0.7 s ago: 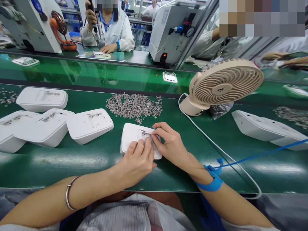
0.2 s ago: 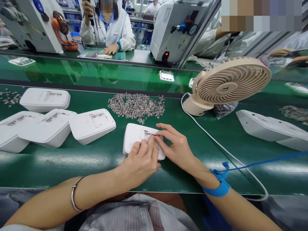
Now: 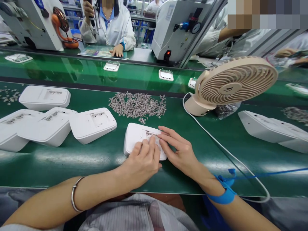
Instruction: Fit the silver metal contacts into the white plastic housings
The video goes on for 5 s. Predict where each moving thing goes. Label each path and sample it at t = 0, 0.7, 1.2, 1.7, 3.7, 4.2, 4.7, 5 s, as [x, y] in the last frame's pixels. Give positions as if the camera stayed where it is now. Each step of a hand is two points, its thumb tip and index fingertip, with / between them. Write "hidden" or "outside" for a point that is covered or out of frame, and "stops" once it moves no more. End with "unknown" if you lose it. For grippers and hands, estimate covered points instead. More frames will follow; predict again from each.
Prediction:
white plastic housing: [144, 141] [143, 141] [145, 152] [131, 162] [85, 136] stops
white plastic housing: [48, 126] [48, 126] [40, 134] [48, 131] hidden hidden hidden hidden
white plastic housing: [262, 126] [262, 126] [262, 126] [262, 126] [274, 124] [274, 145] [246, 159] [162, 158]
left hand: [159, 160]/[157, 142] [155, 157]/[157, 142] [89, 116]/[82, 107] [84, 126]/[84, 113] unknown
right hand: [161, 140]/[155, 138] [157, 133]/[155, 131] [153, 140]/[149, 136] [135, 148]/[130, 141] [258, 122]/[272, 120] [243, 152]/[259, 141] [218, 165]/[224, 146] [171, 147]/[163, 135]

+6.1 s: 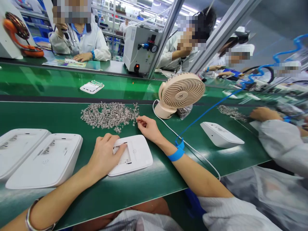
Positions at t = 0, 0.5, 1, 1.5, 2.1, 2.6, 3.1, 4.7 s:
white plastic housing: [130, 155] [132, 158] [139, 145] [125, 152] [124, 152] [125, 150] [124, 150] [53, 155]
small silver metal contact: [138, 120] [127, 142] [145, 126] [133, 143] [132, 142] hidden hidden hidden
left hand: [123, 143]/[121, 141] [119, 143]/[122, 140] [125, 156]/[138, 150] [135, 168]/[134, 157] [134, 165]/[134, 154] [135, 163]/[135, 152] [136, 162]/[136, 151] [105, 141]/[105, 132]
right hand: [139, 123]/[136, 122] [131, 140]/[127, 145] [147, 126]/[146, 129] [137, 141]/[136, 145] [136, 141]/[133, 145] [139, 146]/[133, 143] [138, 148]/[132, 147] unknown

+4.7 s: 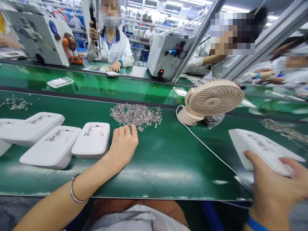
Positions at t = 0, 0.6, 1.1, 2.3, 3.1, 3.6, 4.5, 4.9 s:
white plastic housing: hidden [152, 152] [155, 149] [159, 147] [168, 152] [141, 144] [145, 150] [146, 149]
small silver metal contact: hidden hidden [157, 124] [166, 129] [169, 129] [160, 135] [156, 139] [154, 143]
left hand: [132, 135]/[132, 127] [164, 167]/[155, 145] [158, 170]/[161, 146] [158, 161]/[148, 138] [148, 157]/[160, 149] [154, 158]/[146, 157] [158, 167]/[157, 152] [159, 167]/[157, 152]

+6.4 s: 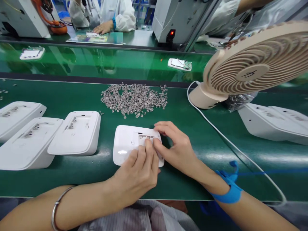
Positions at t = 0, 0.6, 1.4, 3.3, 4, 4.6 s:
white plastic housing: [138, 146] [121, 154] [99, 140] [87, 125] stops
white plastic housing: [269, 123] [269, 123] [269, 123] [183, 152] [155, 147] [150, 143]
left hand: [156, 164]/[155, 146] [145, 158]/[137, 145] [127, 137]/[121, 135] unknown
right hand: [156, 137]/[152, 135] [110, 113]/[107, 116] [140, 117]/[137, 120] [193, 182]/[210, 150] [173, 162]/[167, 167] [180, 152]/[178, 154]

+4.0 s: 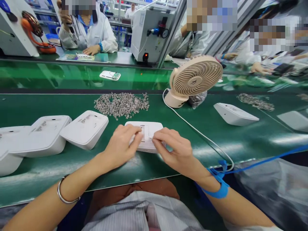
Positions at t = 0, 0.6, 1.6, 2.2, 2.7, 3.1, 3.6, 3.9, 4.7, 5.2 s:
white plastic housing: [144, 136] [141, 136] [138, 137] [137, 136] [137, 136] [137, 136] [109, 143] [88, 141] [67, 122] [67, 122]
white plastic housing: [235, 114] [235, 114] [235, 114] [235, 114] [235, 114] [235, 114] [235, 114] [235, 114] [229, 110] [193, 125]
left hand: [140, 134]/[141, 134] [152, 157]/[151, 154] [154, 156]/[152, 140] [155, 155]/[153, 140] [153, 154]/[151, 139] [153, 153]/[151, 139] [127, 144]/[125, 134] [107, 134]/[108, 133] [134, 122]/[125, 108] [136, 122]/[133, 110]
right hand: [156, 142]/[153, 146] [162, 138]/[161, 139] [154, 133]/[152, 136] [156, 141]/[149, 135] [153, 138]/[148, 138] [152, 134]/[149, 130] [149, 130]/[148, 127] [148, 132]/[147, 130] [215, 110]/[236, 107] unknown

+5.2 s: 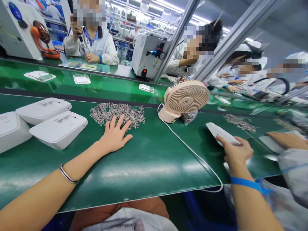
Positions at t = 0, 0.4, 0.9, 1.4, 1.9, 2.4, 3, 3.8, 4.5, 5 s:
white plastic housing: [189, 141] [151, 155] [129, 159] [137, 160] [146, 180] [143, 153] [131, 142] [131, 143] [129, 140] [130, 141]
small silver metal contact: hidden hidden [143, 122] [145, 122] [146, 121] [148, 121] [139, 134] hidden hidden hidden
left hand: [131, 134]/[129, 121] [129, 131]/[127, 120] [136, 146]/[131, 140] [141, 158]/[131, 145] [141, 165]/[141, 162] [127, 136]/[127, 133] [146, 161]/[136, 143] [145, 161]/[140, 145] stops

